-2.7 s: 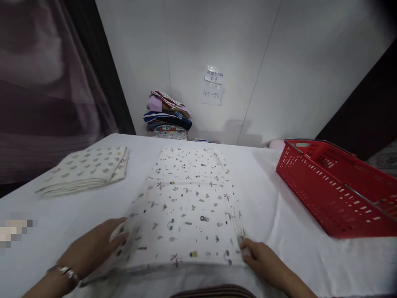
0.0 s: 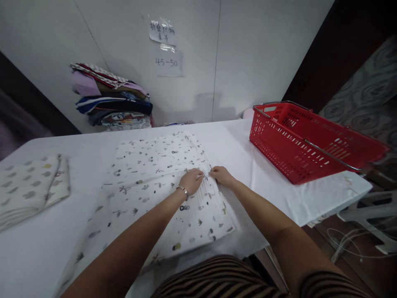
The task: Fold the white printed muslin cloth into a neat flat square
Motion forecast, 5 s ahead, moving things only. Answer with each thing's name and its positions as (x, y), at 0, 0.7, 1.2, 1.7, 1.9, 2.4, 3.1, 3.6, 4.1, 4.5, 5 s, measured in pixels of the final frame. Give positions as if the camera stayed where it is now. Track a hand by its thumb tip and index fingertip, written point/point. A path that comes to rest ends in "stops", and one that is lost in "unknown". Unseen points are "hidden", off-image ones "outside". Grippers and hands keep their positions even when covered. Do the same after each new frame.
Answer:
white printed muslin cloth: (156, 190) (157, 184) (158, 183) (159, 182) (160, 182) (164, 187) (164, 187) (168, 185) stops
left hand: (202, 176)/(203, 176) (207, 163)/(204, 166) (211, 164)/(210, 165) (212, 165)/(210, 166) (213, 165)/(210, 166) (208, 179)/(208, 175) (184, 197)/(186, 187) (181, 197)/(185, 188) stops
right hand: (210, 173)/(212, 175) (211, 188)/(211, 185) (221, 206)/(226, 206) (226, 216)/(226, 211) (229, 223)/(226, 216) (230, 200)/(234, 205) (188, 140)/(192, 141) (192, 132)/(195, 126) (197, 135)/(197, 131) (193, 138)/(196, 137) (194, 136)/(193, 136)

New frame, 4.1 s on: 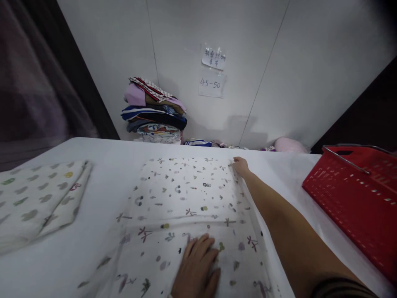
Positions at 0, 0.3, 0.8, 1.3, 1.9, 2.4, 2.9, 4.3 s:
right hand: (234, 164)/(233, 158) (228, 166)/(231, 165) (230, 165)/(228, 163) (226, 172)/(224, 169) (219, 175)/(219, 176) unknown

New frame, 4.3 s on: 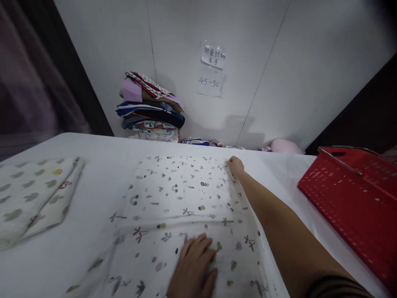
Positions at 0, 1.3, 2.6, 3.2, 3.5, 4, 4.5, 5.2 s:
left hand: (206, 267)/(216, 253) (208, 273)/(216, 257) (146, 160)/(140, 157) (173, 163)/(181, 157) (173, 163)/(181, 158) (182, 170)/(180, 162) (165, 183)/(163, 172) (120, 270)/(119, 241)
right hand: (229, 163)/(228, 163) (228, 161)/(229, 155) (225, 159)/(225, 155) (220, 166)/(217, 162) (225, 159)/(224, 157) (224, 158)/(226, 155) (218, 186)/(219, 176) (231, 270)/(227, 239)

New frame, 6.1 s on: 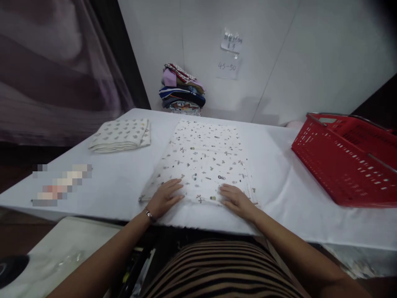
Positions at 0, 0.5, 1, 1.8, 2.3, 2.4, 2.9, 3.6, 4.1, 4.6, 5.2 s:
left hand: (182, 194)/(183, 186) (185, 192)/(188, 190) (190, 200)/(194, 200) (199, 205)/(202, 208) (199, 207)/(203, 207) (198, 207)/(203, 209) (200, 197)/(204, 196) (188, 203)/(192, 203) (150, 203)/(155, 202) (146, 204)/(151, 203) (170, 203)/(171, 202)
right hand: (223, 202)/(217, 192) (214, 205)/(211, 195) (221, 195)/(215, 193) (216, 206)/(211, 201) (219, 200)/(213, 197) (218, 201)/(212, 198) (224, 204)/(220, 200) (238, 211)/(233, 211) (237, 212)/(232, 212) (236, 212)/(230, 212) (232, 209)/(227, 207)

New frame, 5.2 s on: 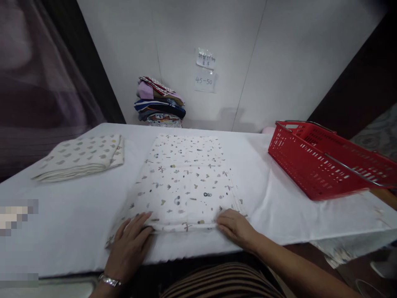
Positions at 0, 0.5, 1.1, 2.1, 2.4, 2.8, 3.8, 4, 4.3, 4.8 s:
left hand: (150, 234)/(151, 231) (153, 238)/(154, 236) (195, 228)/(195, 228) (195, 228)/(197, 233) (196, 228)/(198, 231) (197, 228)/(199, 233) (196, 228)/(197, 231) (203, 228)/(205, 222) (216, 225)/(217, 224) (217, 222)/(219, 224)
right hand: (221, 226)/(216, 225) (228, 216)/(224, 215) (222, 223)/(218, 223) (243, 205)/(241, 199) (240, 206)/(238, 195) (243, 205)/(241, 195) (220, 220)/(215, 219) (219, 210)/(215, 211) (221, 212)/(216, 209) (238, 219)/(234, 217)

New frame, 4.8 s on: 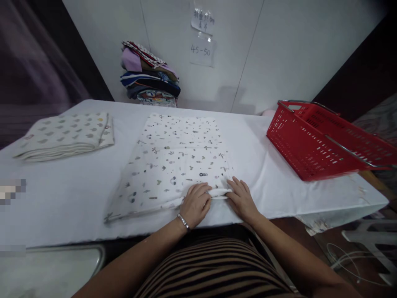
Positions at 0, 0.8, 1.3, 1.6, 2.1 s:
left hand: (209, 200)/(212, 202) (188, 207)/(189, 202) (163, 205)/(167, 201) (167, 207)/(172, 202) (151, 194)/(160, 189)
right hand: (230, 198)/(227, 196) (238, 203)/(231, 195) (237, 197)/(232, 196) (237, 195)/(232, 195) (236, 189)/(232, 189)

